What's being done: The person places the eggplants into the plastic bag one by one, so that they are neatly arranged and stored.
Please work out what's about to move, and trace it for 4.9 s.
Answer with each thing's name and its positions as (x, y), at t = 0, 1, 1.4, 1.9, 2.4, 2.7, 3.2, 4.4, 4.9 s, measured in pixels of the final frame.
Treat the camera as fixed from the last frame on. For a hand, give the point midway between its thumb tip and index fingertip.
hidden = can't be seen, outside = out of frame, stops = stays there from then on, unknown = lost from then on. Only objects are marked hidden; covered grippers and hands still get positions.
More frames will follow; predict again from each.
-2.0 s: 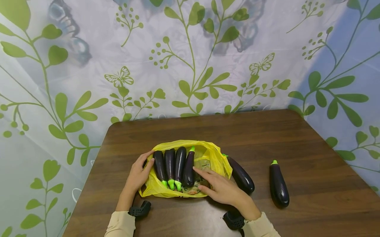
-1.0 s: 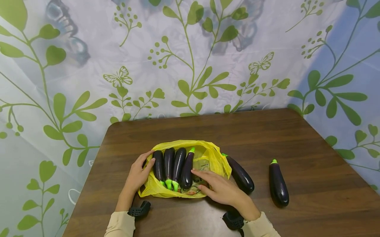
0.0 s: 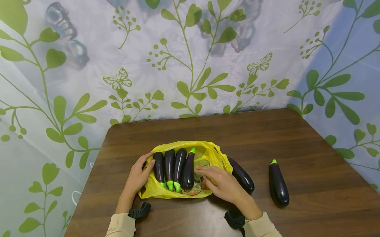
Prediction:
dark purple eggplant with green stem: (241, 175) (241, 175) hidden hidden hidden (234, 163) stops
right hand: (202, 176) (216, 164) (222, 159) (231, 153) (233, 154) (231, 156) (230, 158) (233, 159) (234, 159)

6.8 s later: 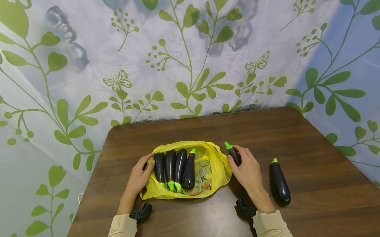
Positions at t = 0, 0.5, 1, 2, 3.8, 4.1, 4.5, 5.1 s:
dark purple eggplant with green stem: (235, 157) (235, 156) (235, 155) (230, 156) (217, 168) (216, 167) (213, 164) (205, 164)
right hand: (234, 152) (234, 151) (234, 151) (229, 151) (218, 160) (217, 162) (214, 165) (210, 171)

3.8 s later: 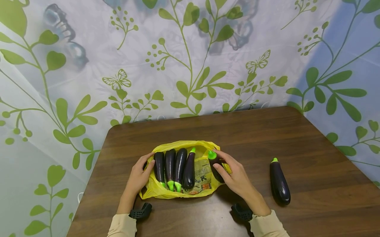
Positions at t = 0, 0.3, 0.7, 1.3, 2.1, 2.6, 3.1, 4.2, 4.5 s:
dark purple eggplant with green stem: (217, 168) (216, 166) (213, 164) (205, 164) (203, 167) (202, 168) (200, 167) stops
right hand: (217, 160) (217, 161) (214, 165) (210, 171) (206, 179) (207, 169) stops

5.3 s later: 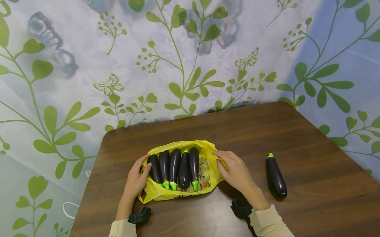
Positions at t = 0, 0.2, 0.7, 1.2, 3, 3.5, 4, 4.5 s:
dark purple eggplant with green stem: (275, 177) (275, 177) (275, 177) (275, 177) hidden (264, 159) (262, 159) (261, 175)
right hand: (217, 159) (224, 154) (240, 145) (250, 144) (267, 153) (266, 155) (264, 156) (259, 152)

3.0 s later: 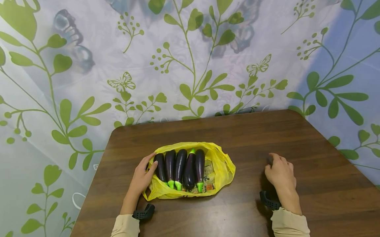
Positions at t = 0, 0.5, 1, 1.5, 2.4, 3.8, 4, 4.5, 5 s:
dark purple eggplant with green stem: hidden (272, 166) (270, 166) (267, 182) (261, 180) (237, 171) (235, 169) (233, 163) (229, 158)
right hand: (274, 161) (273, 162) (271, 163) (266, 159) (260, 155) (250, 152) (250, 154) (247, 153) (244, 155)

